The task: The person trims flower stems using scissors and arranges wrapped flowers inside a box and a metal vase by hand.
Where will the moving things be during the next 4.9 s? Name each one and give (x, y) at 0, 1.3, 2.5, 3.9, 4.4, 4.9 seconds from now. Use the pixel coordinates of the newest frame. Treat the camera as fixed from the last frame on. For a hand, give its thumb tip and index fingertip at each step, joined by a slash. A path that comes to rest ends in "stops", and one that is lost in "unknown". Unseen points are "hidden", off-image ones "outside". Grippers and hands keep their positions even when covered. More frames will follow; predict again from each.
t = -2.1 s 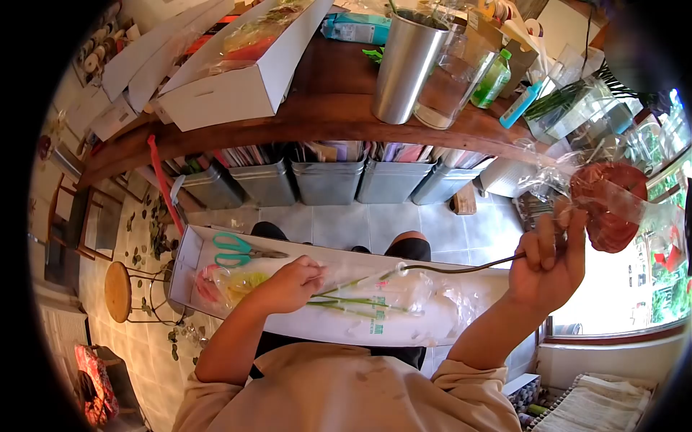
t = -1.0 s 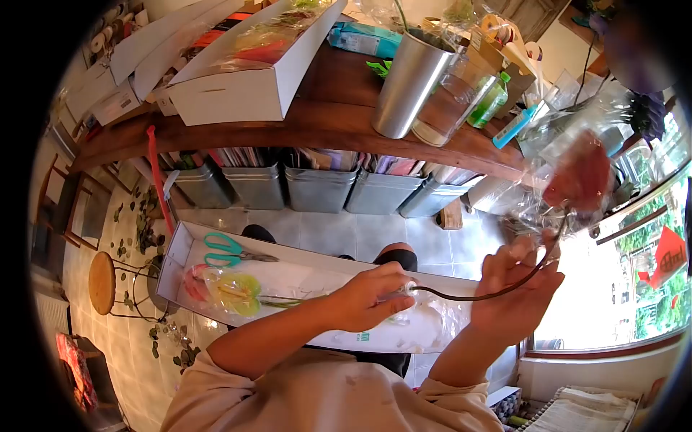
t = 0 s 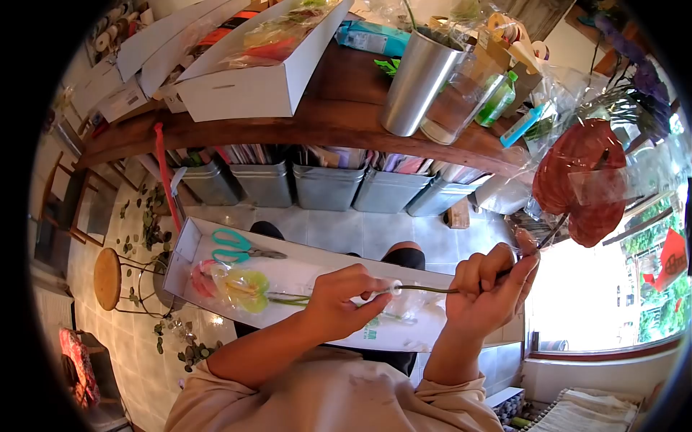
dark red anthurium in clear wrap: hidden (565, 172) (646, 238) outside (455, 1) (437, 16)
small clear plastic water tube: (386, 287) hidden (300, 230) hidden hidden hidden
left hand: (389, 298)/(388, 286) (284, 296)/(283, 293) (310, 230)/(309, 220) (213, 303)/(195, 261) (222, 302)/(212, 270) (222, 293)/(215, 271)

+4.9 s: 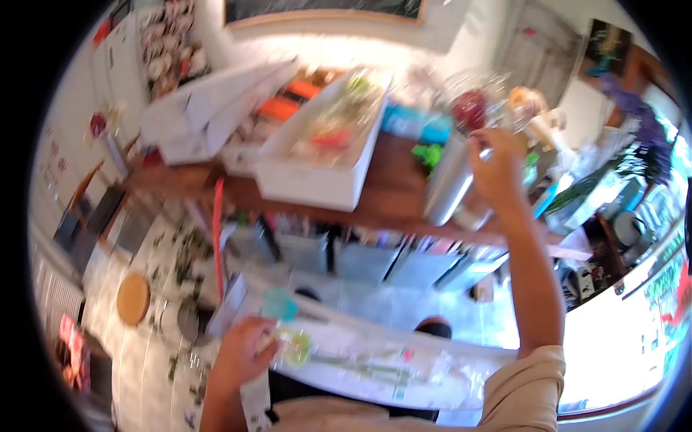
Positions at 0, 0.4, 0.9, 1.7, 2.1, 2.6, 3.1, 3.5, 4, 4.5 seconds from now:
green anthurium in clear wrap: (295, 348) (295, 348) (295, 348) (283, 317) (245, 331) (84, 216) outside (499, 119) (509, 144) (509, 144)
small clear plastic water tube: hidden hidden hidden hidden (385, 357) (394, 353) (403, 349) (410, 346) (428, 350) (195, 48)
left hand: (276, 345)/(273, 326) (296, 352)/(299, 342) (340, 380)/(342, 374) (353, 366)/(355, 341) (337, 339)/(343, 330) (177, 205)/(197, 173) (502, 53)/(494, 59) (475, 133)/(473, 135) (414, 360)/(419, 346) (194, 61)/(183, 55)
right hand: (475, 139)/(479, 134) (380, 365)/(383, 358) (372, 370)/(373, 363) (381, 357)/(382, 353) (383, 364)/(382, 360) (394, 348)/(391, 343) (399, 363)/(390, 351) (403, 351)/(405, 338) (420, 350)/(435, 336) (373, 376)/(373, 351)

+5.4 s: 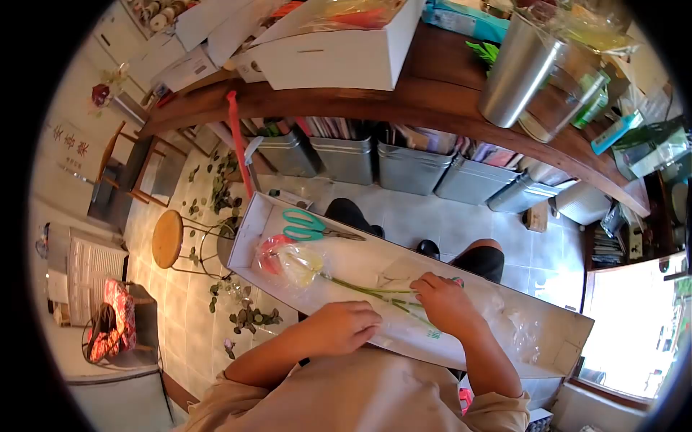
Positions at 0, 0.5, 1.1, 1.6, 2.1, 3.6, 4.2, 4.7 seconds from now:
left hand: (373, 331)/(376, 323) (328, 305)/(329, 300) (324, 309)/(326, 305) (324, 314)/(329, 306) stops
right hand: (420, 300)/(414, 291) (392, 306)/(391, 294) (348, 293)/(333, 271) (351, 281)/(345, 278) (358, 269)/(368, 271) (345, 282)/(334, 280) (351, 285)/(344, 281) (354, 255)/(371, 262)

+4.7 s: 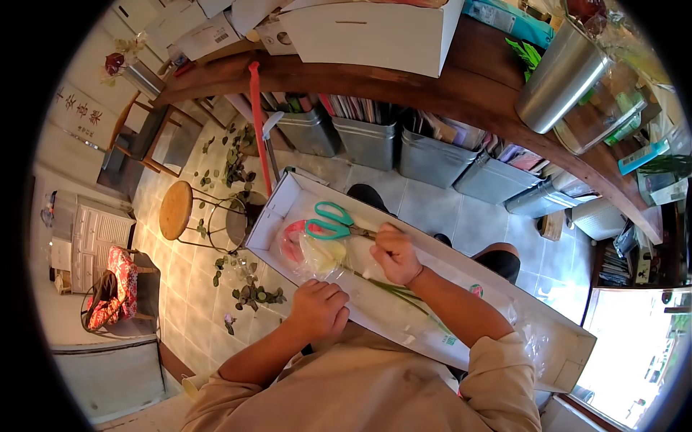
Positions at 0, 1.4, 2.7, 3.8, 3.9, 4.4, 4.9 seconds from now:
cream anthurium in clear wrap: (323, 253) (312, 249) (316, 286) (322, 279) (314, 277) (343, 270) (343, 270)
pale pink anthurium in clear wrap: hidden (294, 259) (301, 295) (324, 300) (317, 296) (322, 283) (322, 283)
coral red anthurium in clear wrap: (294, 241) (309, 240) (297, 256) stops
long white cardboard flower box: (413, 292) (449, 317) stops
bunch of clear plastic water tubes: hidden (454, 351) (474, 342) (492, 339) (490, 338) (474, 326) (447, 306)
left hand: (339, 308)/(344, 302) (403, 317)/(397, 321) (394, 304)/(394, 312) (393, 303)/(393, 310) (387, 300)/(388, 307) (391, 309)/(397, 308) (483, 316)/(481, 279)
right hand: (373, 247)/(389, 256) (417, 318)/(417, 302) (469, 354)/(468, 338) (503, 344)/(499, 337) (519, 344)/(517, 339) (489, 358)/(488, 352) (448, 324)/(456, 301)

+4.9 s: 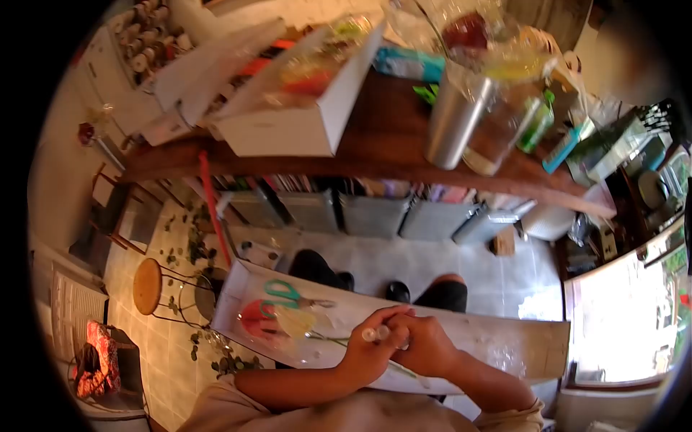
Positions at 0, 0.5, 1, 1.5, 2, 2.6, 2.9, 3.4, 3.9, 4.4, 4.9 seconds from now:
cream anthurium in clear wrap: (295, 322) (295, 322) (295, 322) (295, 322) (295, 322) (286, 326) (295, 324) (229, 283) (135, 62) hidden outside
bunch of clear plastic water tubes: (379, 334) (382, 282) (285, 258) (150, 51) hidden hidden hidden hidden hidden hidden hidden
left hand: (409, 335)/(405, 307) (367, 286)/(384, 285) (279, 253)/(293, 253) (144, 32)/(147, 42) (160, 172)/(157, 139) (281, 380)/(281, 368) (309, 395)/(314, 384) (333, 333)/(350, 314) (244, 125)/(279, 159) outside (463, 38)/(450, 47)
right hand: (386, 350)/(388, 329) (364, 270)/(375, 265) (331, 289)/(357, 227) (383, 336)/(388, 313) (377, 354)/(379, 336) (332, 343)/(333, 340) (348, 343)/(346, 334) (339, 349)/(342, 314) (430, 215)/(449, 199) (431, 143)/(466, 147) (433, 145)/(465, 149)

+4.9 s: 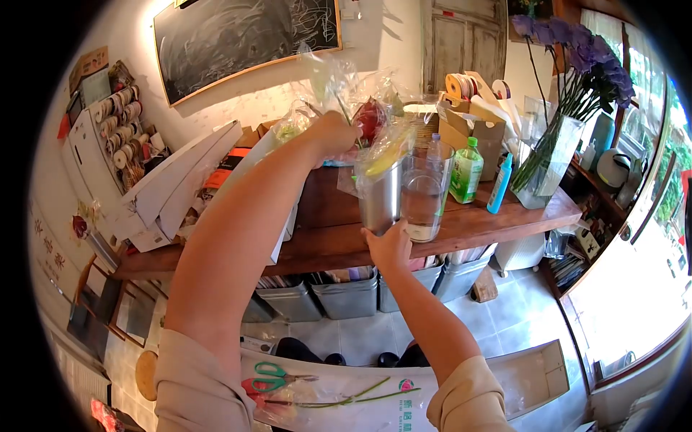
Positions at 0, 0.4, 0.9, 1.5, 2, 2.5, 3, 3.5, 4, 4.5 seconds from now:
cream anthurium in clear wrap: (328, 84) (331, 115) (327, 117) stops
pale pink anthurium in clear wrap: (281, 406) (281, 406) (281, 406) (281, 408) (244, 349) (120, 255) (58, 139) (245, 8) (329, 90) (317, 110)
tall stainless steel vase: (379, 194) (369, 193) (368, 197) (367, 192) (367, 192) (367, 192) (365, 189) (351, 182) (352, 189) (349, 188)
left hand: (360, 131)/(354, 142) (355, 150)/(352, 154) (318, 326)/(324, 308) (238, 402)/(237, 392) (283, 414)/(282, 396) (223, 291)/(235, 279) (193, 147)/(212, 130) (320, 64)/(318, 71) (342, 142)/(340, 147) (366, 267)/(364, 249)
right hand: (366, 230)/(397, 225) (358, 229)/(388, 222) (364, 248)/(383, 227) (324, 409)/(327, 406) (300, 391)/(295, 381) (346, 245)/(357, 232) (355, 226)/(387, 191) (337, 217)/(379, 199) (345, 228)/(380, 198) (341, 228)/(377, 202)

